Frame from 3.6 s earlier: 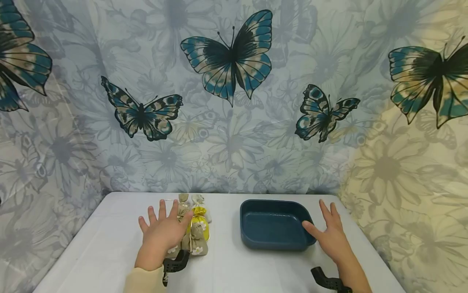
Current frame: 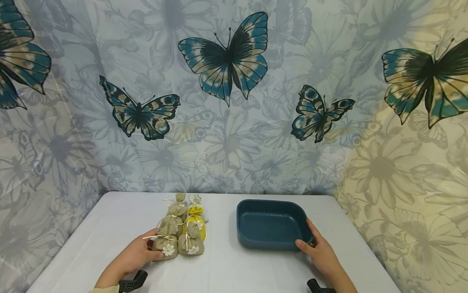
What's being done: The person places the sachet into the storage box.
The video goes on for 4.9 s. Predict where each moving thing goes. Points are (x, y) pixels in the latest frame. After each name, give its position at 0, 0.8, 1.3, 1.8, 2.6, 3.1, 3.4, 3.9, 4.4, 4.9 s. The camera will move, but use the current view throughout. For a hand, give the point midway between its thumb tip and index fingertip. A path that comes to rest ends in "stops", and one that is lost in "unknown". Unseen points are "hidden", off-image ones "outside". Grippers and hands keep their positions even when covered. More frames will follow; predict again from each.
burlap sachet with white daisy: (166, 245) (166, 245) (159, 239) (165, 236) (207, 212) (240, 209) (258, 211) (277, 215) (282, 220) (282, 219)
left hand: (169, 243) (169, 242) (161, 235) (170, 229) (212, 210) (245, 205) (264, 208) (284, 213) (287, 217) (288, 215)

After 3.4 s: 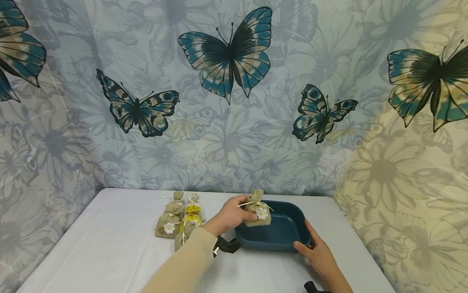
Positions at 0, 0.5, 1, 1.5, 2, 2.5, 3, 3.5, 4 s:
burlap sachet with white daisy: (257, 212) (276, 217) (281, 221) (282, 220) (285, 218) stops
left hand: (263, 209) (283, 214) (286, 218) (287, 215) (287, 216) (289, 217) (290, 218) (286, 215) (274, 216)

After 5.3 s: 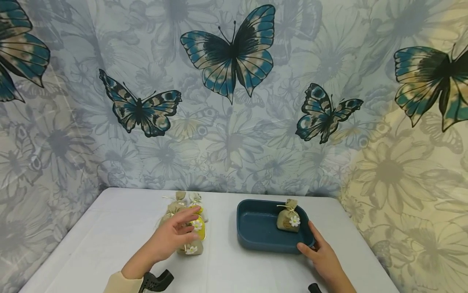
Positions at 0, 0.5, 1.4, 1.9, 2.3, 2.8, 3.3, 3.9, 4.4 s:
burlap sachet with white daisy: (192, 245) (192, 245) (192, 245) (190, 245) (190, 246) (196, 248) (202, 249) (203, 252) (204, 254)
left hand: (205, 221) (186, 221) (188, 234) (191, 242) (191, 245) (197, 249) (205, 249) stops

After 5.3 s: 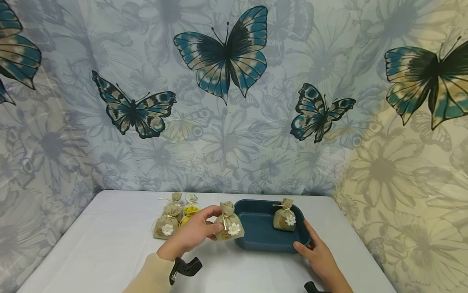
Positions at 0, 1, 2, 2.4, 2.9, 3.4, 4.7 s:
burlap sachet with white daisy: (228, 225) (263, 216) stops
left hand: (232, 220) (270, 212) (265, 206) (264, 200) (226, 197) (181, 203) (170, 228)

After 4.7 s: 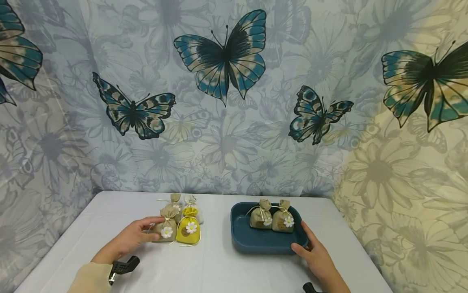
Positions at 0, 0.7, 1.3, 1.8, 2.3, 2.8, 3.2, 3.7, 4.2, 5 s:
burlap sachet with white daisy: (165, 228) (166, 229) (164, 233) (157, 236) (159, 225) (189, 214) (213, 211) (241, 216) (247, 216) (247, 220)
left hand: (168, 228) (171, 233) (170, 234) (163, 235) (163, 224) (193, 214) (218, 212) (245, 218) (252, 218) (254, 222)

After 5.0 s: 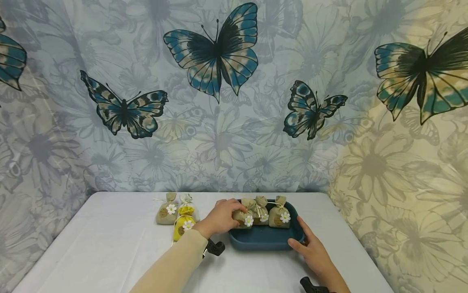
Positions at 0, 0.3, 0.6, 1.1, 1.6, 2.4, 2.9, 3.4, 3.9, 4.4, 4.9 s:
yellow sachet with white daisy: (184, 225) (184, 225) (184, 225) (184, 225) (184, 225) (184, 225) (184, 225) (184, 225) (182, 232) (182, 235) (183, 238)
left hand: (250, 219) (249, 220) (248, 218) (249, 216) (237, 211) (202, 214) (191, 220) (188, 225) (191, 228) (192, 232) (194, 234)

